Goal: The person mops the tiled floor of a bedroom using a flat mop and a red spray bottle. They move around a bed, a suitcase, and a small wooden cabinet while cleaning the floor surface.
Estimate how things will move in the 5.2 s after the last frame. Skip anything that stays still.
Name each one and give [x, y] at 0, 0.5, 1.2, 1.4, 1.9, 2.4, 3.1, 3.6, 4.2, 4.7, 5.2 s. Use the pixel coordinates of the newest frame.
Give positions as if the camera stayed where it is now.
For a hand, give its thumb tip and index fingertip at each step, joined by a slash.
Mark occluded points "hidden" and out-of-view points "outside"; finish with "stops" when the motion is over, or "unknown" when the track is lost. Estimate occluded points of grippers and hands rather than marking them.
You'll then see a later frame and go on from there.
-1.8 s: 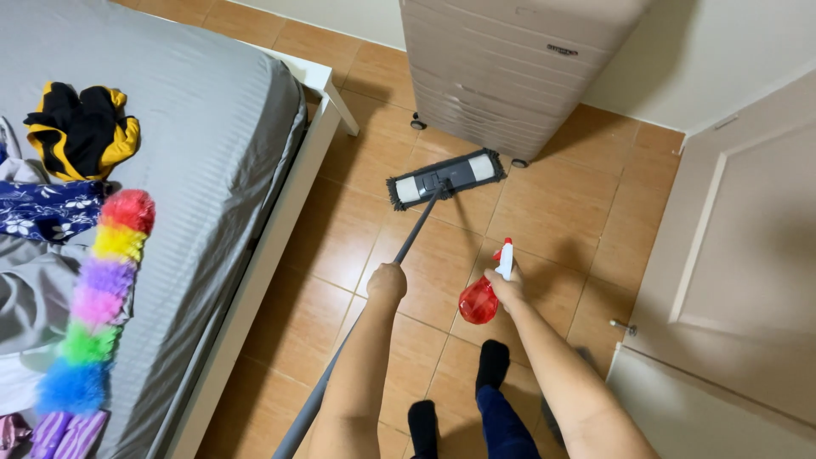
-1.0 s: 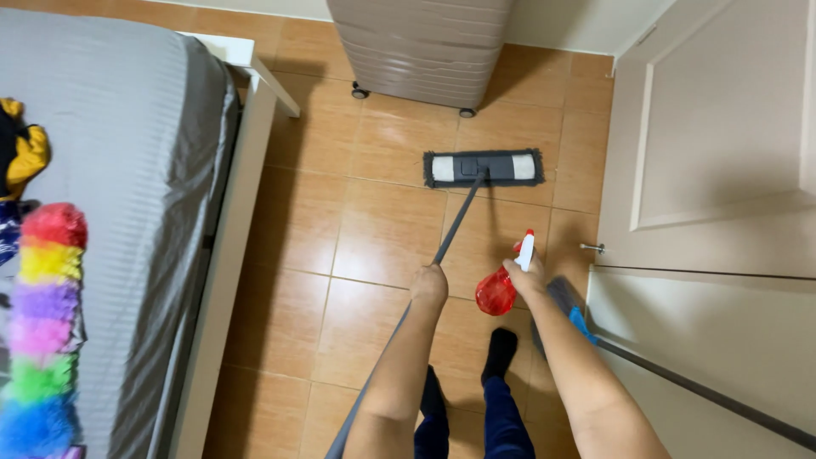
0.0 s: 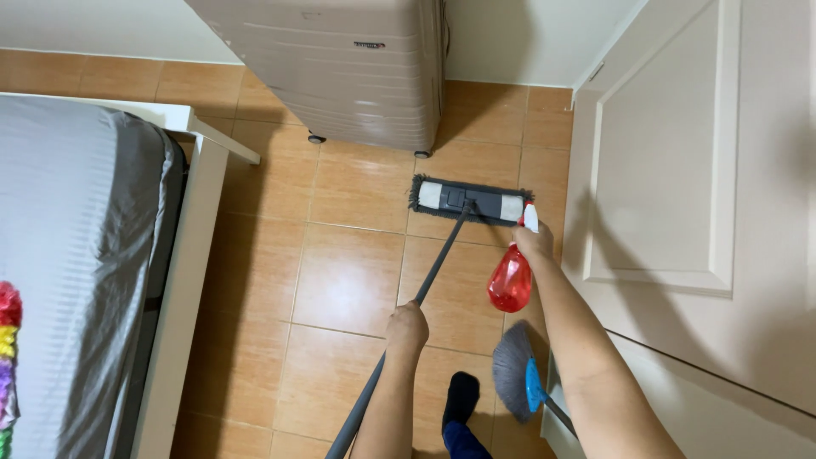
gray flat mop: [469, 205] [486, 188] [505, 122] [508, 123] [506, 84] [513, 113] [477, 246] [394, 236] [324, 289] [297, 294] [296, 273]
red spray bottle: [511, 275] [523, 262] [524, 244] [517, 245] [519, 207] [515, 240] [478, 349] [437, 360] [363, 380] [345, 366] [371, 322]
left hand: [414, 315]/[413, 310] [439, 302]/[436, 296] [464, 211]/[462, 221] [472, 226]/[466, 215] [477, 175]/[472, 171] [476, 211]/[470, 199] [408, 384]/[409, 359] [357, 346]/[358, 334] [294, 429]/[294, 403] [288, 403]/[281, 382] [293, 401]/[271, 383]
right hand: [518, 229]/[517, 225] [530, 214]/[530, 214] [535, 217]/[549, 202] [528, 218]/[541, 204] [528, 182]/[543, 169] [527, 216]/[542, 203] [484, 323]/[499, 310] [437, 336]/[446, 318] [354, 353]/[360, 332] [335, 334]/[341, 318] [351, 285]/[356, 280]

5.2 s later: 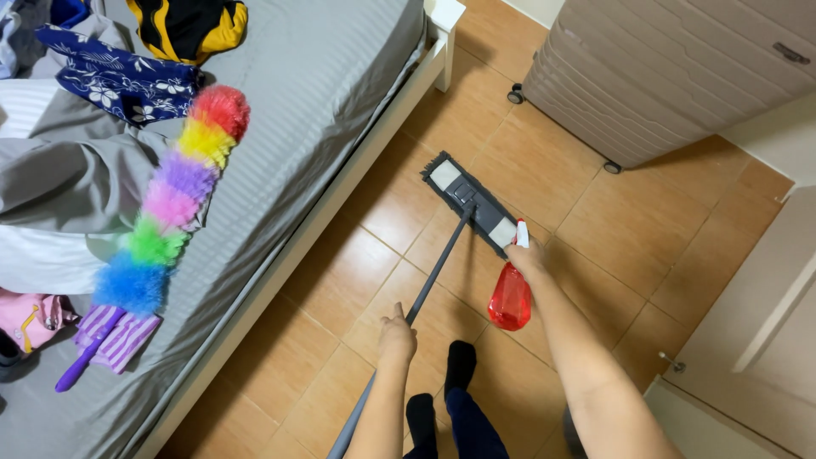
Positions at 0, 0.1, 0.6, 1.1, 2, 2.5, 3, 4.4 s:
gray flat mop: [471, 208] [472, 205] [471, 193] [458, 154] [363, 303] [368, 286] [414, 165] [419, 340]
red spray bottle: [511, 295] [514, 285] [499, 259] [474, 238] [397, 381] [395, 383] [430, 301] [402, 454]
left hand: [413, 332]/[395, 303] [412, 326]/[394, 299] [410, 313]/[403, 299] [419, 253]/[412, 249] [314, 420]/[314, 410] [313, 401]/[316, 394] [364, 261]/[366, 259] [319, 451]/[326, 430]
right hand: [510, 248]/[513, 245] [511, 238]/[514, 235] [496, 211]/[498, 208] [465, 208]/[471, 192] [380, 349]/[385, 330] [389, 349]/[398, 328] [430, 271]/[438, 256] [417, 426]/[436, 413]

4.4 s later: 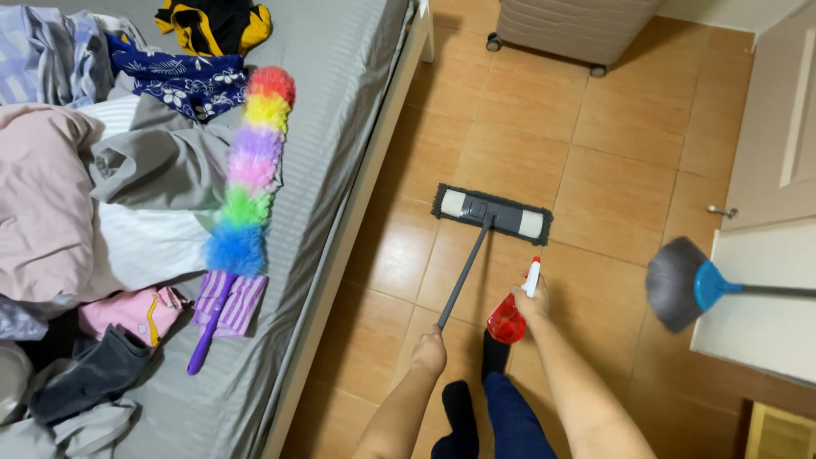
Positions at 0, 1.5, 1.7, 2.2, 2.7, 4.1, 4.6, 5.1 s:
gray flat mop: [490, 219] [618, 103] [631, 123] [656, 154] [690, 62] [577, 206] [463, 294] [430, 276]
red spray bottle: [509, 317] [641, 238] [643, 251] [652, 255] [682, 198] [596, 314] [523, 373] [499, 348]
left hand: [435, 340]/[434, 327] [576, 207]/[568, 203] [573, 236]/[567, 222] [582, 266]/[572, 254] [635, 172]/[624, 167] [518, 340]/[508, 324] outside/[453, 447] [485, 417]/[467, 401]
right hand: [514, 287]/[525, 275] [643, 211]/[654, 200] [643, 222]/[657, 208] [661, 223]/[673, 216] [690, 170]/[703, 159] [601, 285]/[609, 269] [510, 346]/[510, 322] [480, 325]/[474, 303]

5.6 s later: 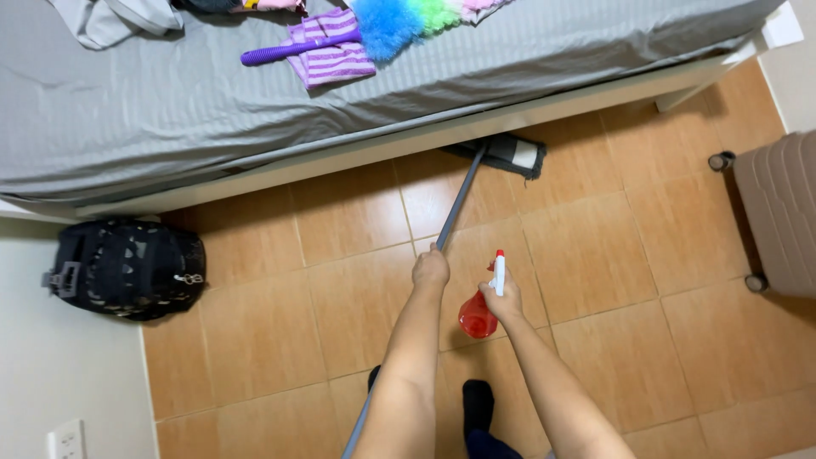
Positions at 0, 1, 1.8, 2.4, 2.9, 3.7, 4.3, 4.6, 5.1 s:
gray flat mop: [485, 149] [368, 259] [329, 209] [305, 243] [297, 275] [290, 256] [195, 199] [182, 199] [236, 248]
red spray bottle: [481, 312] [401, 349] [403, 335] [425, 354] [466, 352] [418, 336] [333, 302] [337, 311] [366, 312]
left hand: [434, 248]/[431, 248] [383, 444]/[366, 425] [369, 346]/[355, 335] [372, 377]/[353, 368] [373, 410]/[356, 402] [377, 381]/[359, 374] [249, 290]/[251, 286] [264, 314]/[255, 302] [347, 354]/[335, 346]
right hand: [483, 283]/[493, 261] [390, 320]/[390, 297] [388, 310]/[386, 286] [393, 322]/[394, 317] [428, 321]/[429, 318] [391, 315]/[386, 294] [314, 277]/[308, 251] [313, 288]/[306, 263] [339, 293]/[326, 269]

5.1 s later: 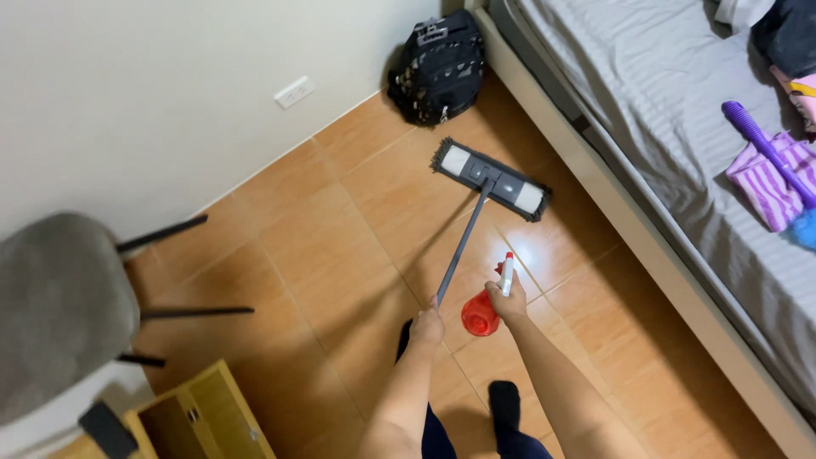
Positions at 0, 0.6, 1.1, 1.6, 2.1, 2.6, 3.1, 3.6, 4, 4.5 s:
gray flat mop: [490, 184] [495, 266] [492, 336] [460, 296] [396, 209] [346, 149] [343, 138] [362, 222] [381, 317] [431, 384]
red spray bottle: [482, 312] [547, 373] [579, 418] [556, 381] [516, 293] [485, 256] [470, 252] [473, 313] [492, 386] outside
left hand: [437, 309]/[434, 294] [507, 409]/[493, 396] outside [547, 432]/[524, 418] [491, 323]/[470, 318] [422, 251]/[403, 244] [420, 249]/[401, 241] [440, 350]/[419, 338] [476, 447]/[452, 431] outside
right hand: [490, 282]/[502, 262] [541, 344]/[545, 317] [564, 389]/[556, 361] [538, 354]/[529, 328] [499, 274]/[489, 250] [471, 237]/[462, 216] [456, 235]/[446, 216] [453, 295]/[439, 275] [471, 362]/[461, 336] [513, 434]/[500, 404]

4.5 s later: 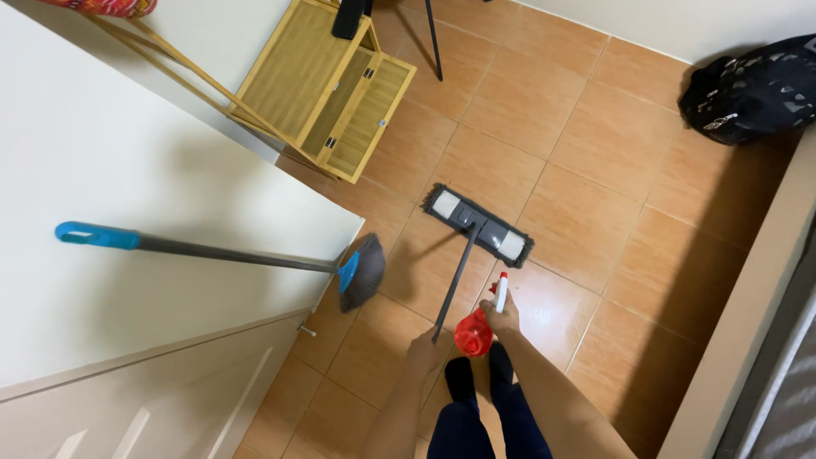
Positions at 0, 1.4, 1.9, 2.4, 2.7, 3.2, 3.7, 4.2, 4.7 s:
gray flat mop: [476, 228] outside [500, 31] [472, 113] [422, 159] [383, 248] [395, 228] [427, 171] [420, 132]
red spray bottle: [476, 331] [535, 120] [488, 147] [456, 209] [429, 259] [437, 311] [458, 308] [493, 260] [454, 210]
left hand: [436, 343]/[435, 326] [518, 92]/[513, 82] [446, 149]/[443, 135] [425, 224]/[421, 210] [389, 268]/[383, 253] [371, 331]/[371, 319] [374, 286]/[373, 286] [407, 217]/[407, 217] [405, 144]/[409, 145]
right hand: [483, 301]/[495, 285] [542, 98]/[551, 85] [491, 124]/[499, 112] [455, 183]/[464, 169] [430, 232]/[439, 214] [431, 279]/[440, 258] [451, 279]/[455, 254] [487, 235]/[492, 209] [451, 188]/[462, 163]

